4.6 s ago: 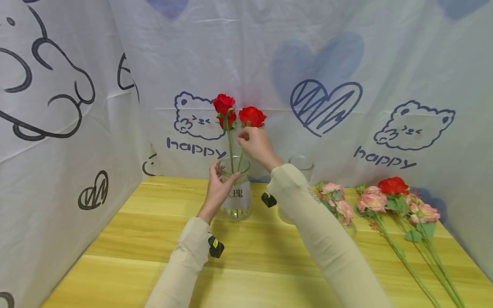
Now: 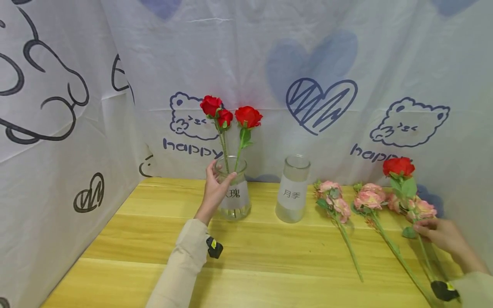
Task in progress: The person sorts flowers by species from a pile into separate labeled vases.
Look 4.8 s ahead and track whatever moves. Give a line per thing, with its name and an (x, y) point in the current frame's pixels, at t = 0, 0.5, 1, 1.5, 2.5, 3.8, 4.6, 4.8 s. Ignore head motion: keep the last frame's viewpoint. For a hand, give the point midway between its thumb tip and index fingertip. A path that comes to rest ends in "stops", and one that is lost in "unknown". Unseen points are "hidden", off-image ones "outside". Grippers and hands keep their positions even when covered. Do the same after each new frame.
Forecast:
red rose: hidden (406, 183) (413, 168) (398, 166) (372, 138) (308, 116) (273, 113) (265, 110)

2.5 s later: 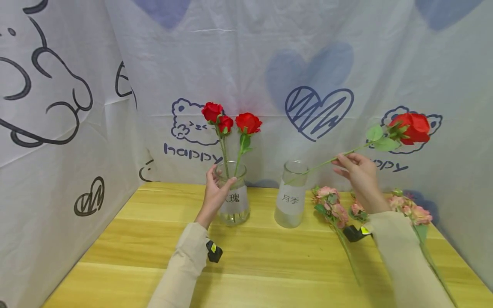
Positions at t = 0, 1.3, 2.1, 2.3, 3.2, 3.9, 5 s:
red rose: (367, 145) (307, 123) (273, 119) (265, 117) (240, 122) (235, 144) (235, 144)
right hand: (330, 156) (280, 133) (253, 139) (247, 140) (237, 145) (248, 141) (323, 147)

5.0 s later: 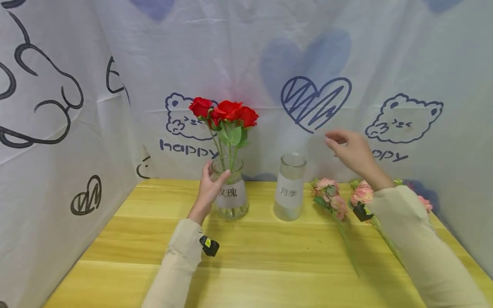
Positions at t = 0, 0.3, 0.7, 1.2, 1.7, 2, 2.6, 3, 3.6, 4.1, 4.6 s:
short pink rose spray: (334, 211) (334, 211) (334, 211) (334, 211) (334, 211) (334, 211) (334, 211) (334, 211) (336, 212) (340, 204) (348, 185)
left hand: (219, 165) (216, 159) (254, 158) (278, 161) (286, 159) stops
right hand: (320, 139) (333, 148) (340, 160) (340, 181) (338, 194) (336, 199) (335, 208) (334, 215) (331, 219) (334, 213) (338, 194)

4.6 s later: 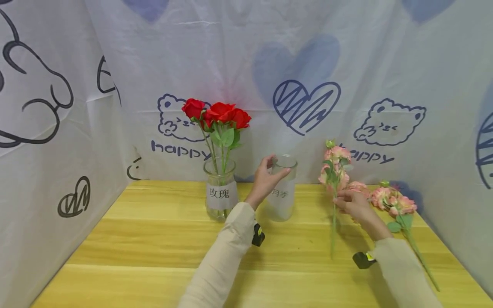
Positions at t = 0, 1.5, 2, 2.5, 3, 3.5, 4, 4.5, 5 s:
short pink rose spray: (335, 185) (342, 135) (341, 128) (335, 128) (317, 123) (291, 126) (286, 154) stops
right hand: (328, 195) (323, 144) (321, 135) (314, 137) (302, 137) (287, 143) (291, 147) (301, 152) (324, 159)

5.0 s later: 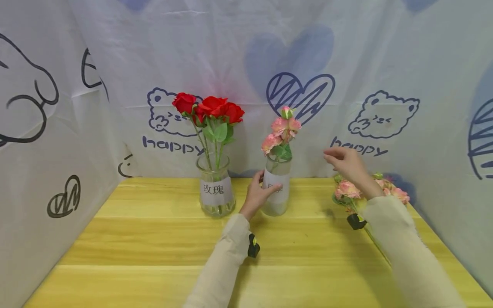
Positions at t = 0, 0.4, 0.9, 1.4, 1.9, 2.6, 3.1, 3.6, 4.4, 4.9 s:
long pink rose spray: (357, 211) (357, 211) (357, 211) (357, 211) (357, 211) (360, 218) (360, 213) (366, 199) (374, 184) (375, 178)
right hand: (319, 154) (347, 162) (365, 180) (366, 201) (359, 217) (361, 227) (359, 218) (355, 206) (356, 191) (354, 186)

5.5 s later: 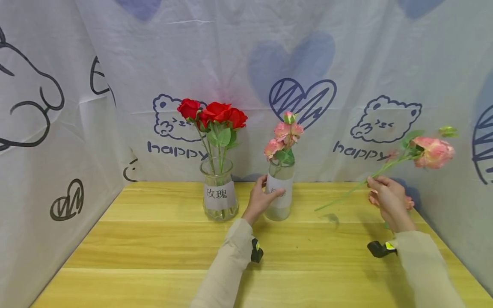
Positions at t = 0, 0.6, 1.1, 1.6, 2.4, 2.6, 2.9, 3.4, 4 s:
long pink rose spray: (386, 168) (395, 139) (378, 114) (365, 107) (329, 100) (321, 100) (321, 102) (320, 113) (313, 126)
right hand: (360, 177) (362, 147) (342, 128) (330, 127) (307, 128) (303, 130) (302, 133) (300, 140) (298, 161)

